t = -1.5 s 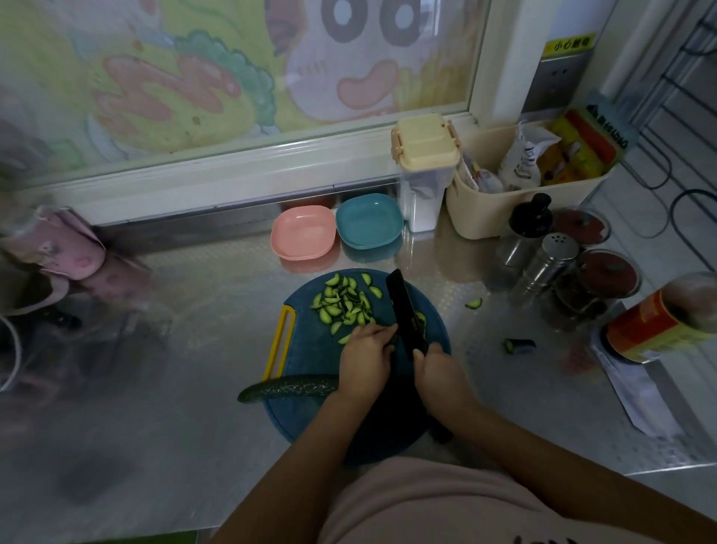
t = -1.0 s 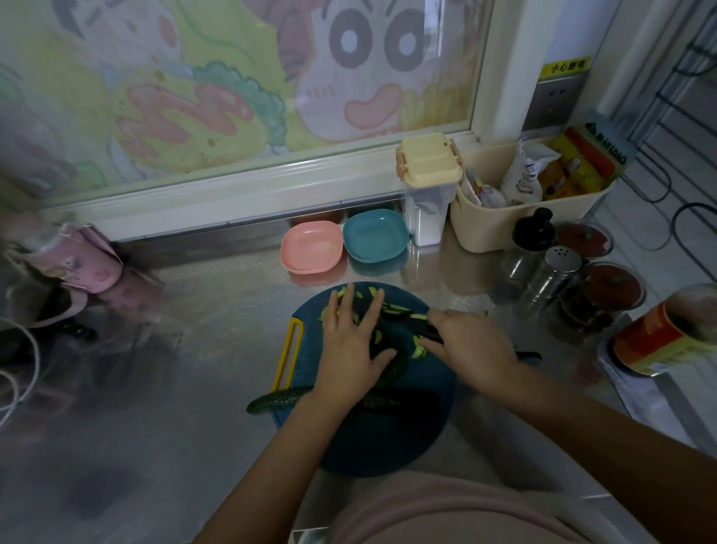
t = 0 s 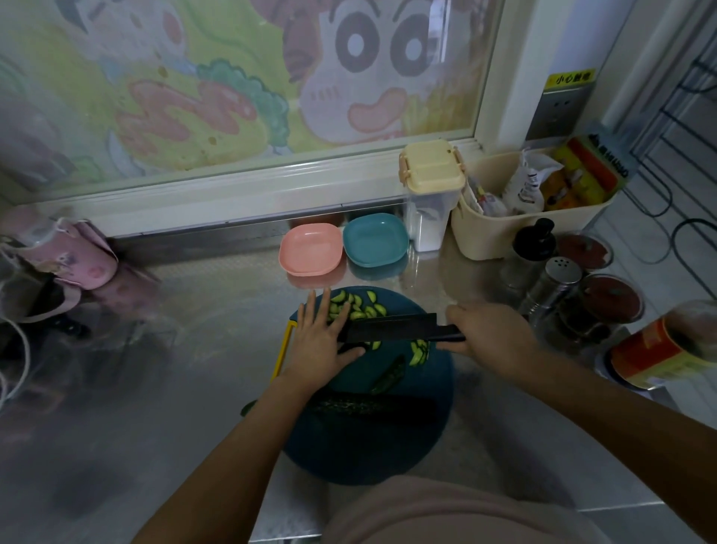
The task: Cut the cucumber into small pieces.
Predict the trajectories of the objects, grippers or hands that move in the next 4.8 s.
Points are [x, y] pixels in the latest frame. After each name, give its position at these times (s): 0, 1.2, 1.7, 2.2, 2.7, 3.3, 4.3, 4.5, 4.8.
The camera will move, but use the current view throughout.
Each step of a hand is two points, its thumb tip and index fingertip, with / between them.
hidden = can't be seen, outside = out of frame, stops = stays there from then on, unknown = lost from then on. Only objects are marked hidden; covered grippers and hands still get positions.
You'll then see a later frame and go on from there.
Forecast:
black kitchen knife: [403, 329] [453, 308] [449, 316] [434, 337] [430, 332] stops
short cucumber piece: [389, 376] [389, 376] [389, 376] [368, 362] [411, 343] [409, 350] stops
left hand: [367, 345]/[347, 298] [390, 326]/[389, 317] [390, 333]/[387, 331] [382, 368]/[359, 362] [419, 350]/[409, 328] [415, 362]/[413, 337] stops
right hand: [430, 337]/[445, 320] [465, 329]/[487, 342] [458, 339]/[471, 355] [451, 356]/[463, 377] [448, 354]/[454, 358] [442, 359]/[448, 371] stops

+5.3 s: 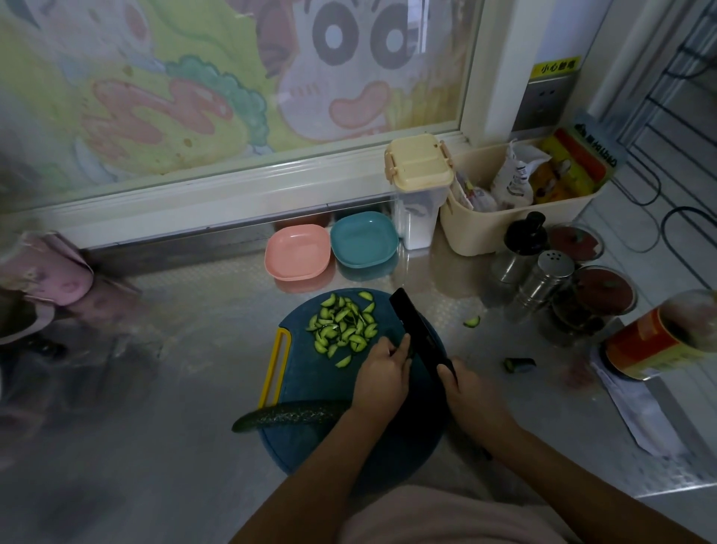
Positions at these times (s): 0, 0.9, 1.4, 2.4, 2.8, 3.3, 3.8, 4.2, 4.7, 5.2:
right hand: [441, 363]/[440, 374] [438, 364]/[439, 374] [423, 360]/[432, 357] [434, 364]/[439, 371] [438, 365]/[441, 372] [434, 366]/[440, 375] [423, 369]/[434, 367] [438, 368]/[440, 374] [433, 366]/[437, 372] [429, 364]/[435, 367]

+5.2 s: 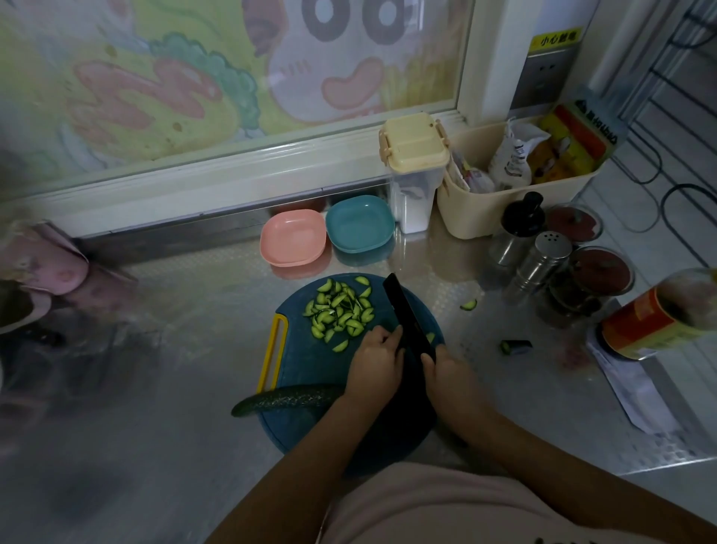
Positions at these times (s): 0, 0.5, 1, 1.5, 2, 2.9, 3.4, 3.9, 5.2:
right hand: [426, 348]/[432, 350] [429, 351]/[433, 357] [421, 351]/[428, 349] [430, 352]/[432, 361] [428, 355]/[431, 364] [427, 358]/[433, 368] [425, 354]/[430, 359] stops

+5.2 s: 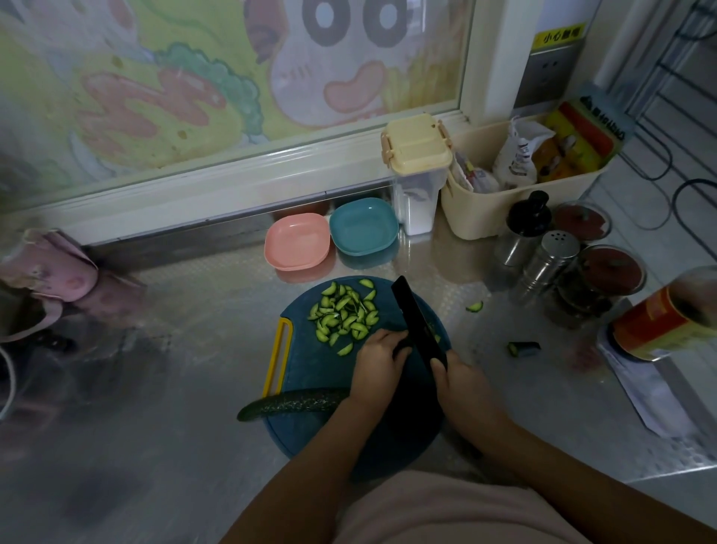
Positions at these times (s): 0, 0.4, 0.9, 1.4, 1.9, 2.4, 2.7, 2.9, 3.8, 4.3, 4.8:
right hand: [435, 351]/[439, 360] [433, 351]/[437, 358] [430, 352]/[436, 358] [432, 354]/[436, 364] [430, 356]/[435, 364] [429, 356]/[434, 361] [431, 361]/[435, 373] [429, 363]/[433, 373] [429, 360]/[436, 367] [430, 360]/[434, 367] [423, 363]/[430, 367]

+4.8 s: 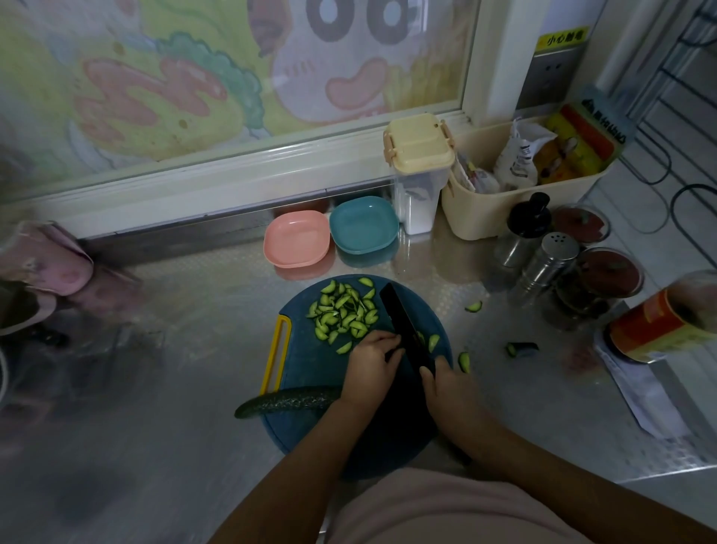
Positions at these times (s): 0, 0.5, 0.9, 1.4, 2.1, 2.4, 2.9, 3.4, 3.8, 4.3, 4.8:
black kitchen knife: [408, 331] [414, 328] [410, 333] [414, 331] [410, 335] [408, 335] [415, 340] [415, 343] [416, 343] [420, 351] [420, 353]
left hand: [398, 353]/[398, 339] [397, 348]/[397, 337] [396, 349]/[397, 341] [395, 353]/[396, 342] [394, 352]/[398, 345] [395, 352]/[397, 346] [396, 350]/[395, 350] [395, 350]/[395, 350] [395, 349]/[395, 352] stops
right hand: [423, 362]/[429, 366] [431, 361]/[434, 369] [426, 364]/[430, 369] [429, 361]/[434, 364] [427, 366]/[432, 369] [427, 366]/[432, 372] [434, 371]/[437, 379] [433, 375]/[438, 383] [435, 375]/[439, 383] [440, 383]/[443, 388] [440, 387]/[443, 387]

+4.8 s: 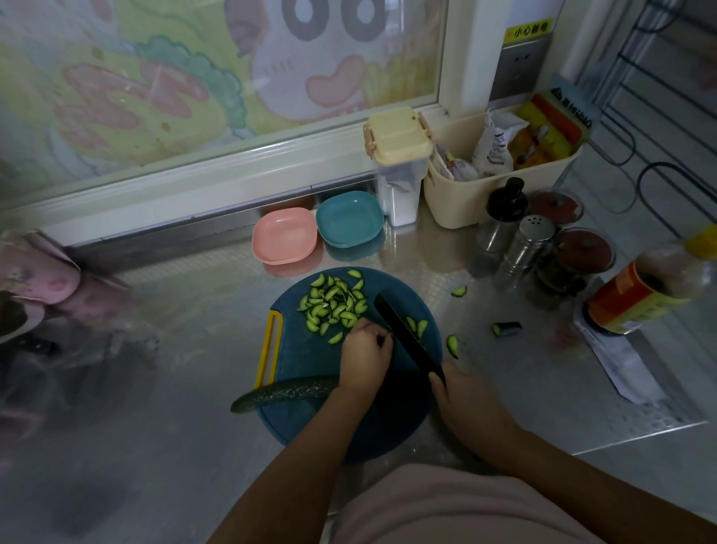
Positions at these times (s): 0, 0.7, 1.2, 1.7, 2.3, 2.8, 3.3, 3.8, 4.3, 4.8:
black kitchen knife: [409, 338] [410, 337] [423, 301] [425, 284] [363, 293] [371, 297] [411, 282] [430, 305] [423, 307] [414, 297]
long dark green cucumber half: [324, 387] [324, 387] [324, 387] [324, 387] [324, 387] [324, 387] [324, 387] [329, 389] [333, 371] [338, 371]
left hand: [385, 336]/[384, 343] [387, 334]/[385, 341] [406, 333]/[398, 316] [387, 338]/[388, 337] [398, 329]/[383, 262] [356, 325]/[339, 279] [324, 308]/[322, 291] [375, 391]/[383, 360] [385, 344]/[394, 309] [402, 334]/[408, 311]
right hand: [429, 368]/[432, 368] [430, 367]/[434, 367] [440, 328]/[451, 342] [444, 306]/[455, 321] [382, 296]/[387, 275] [386, 300]/[395, 280] [433, 295]/[455, 296] [455, 331]/[467, 343] [447, 337]/[454, 343] [427, 314]/[442, 329]

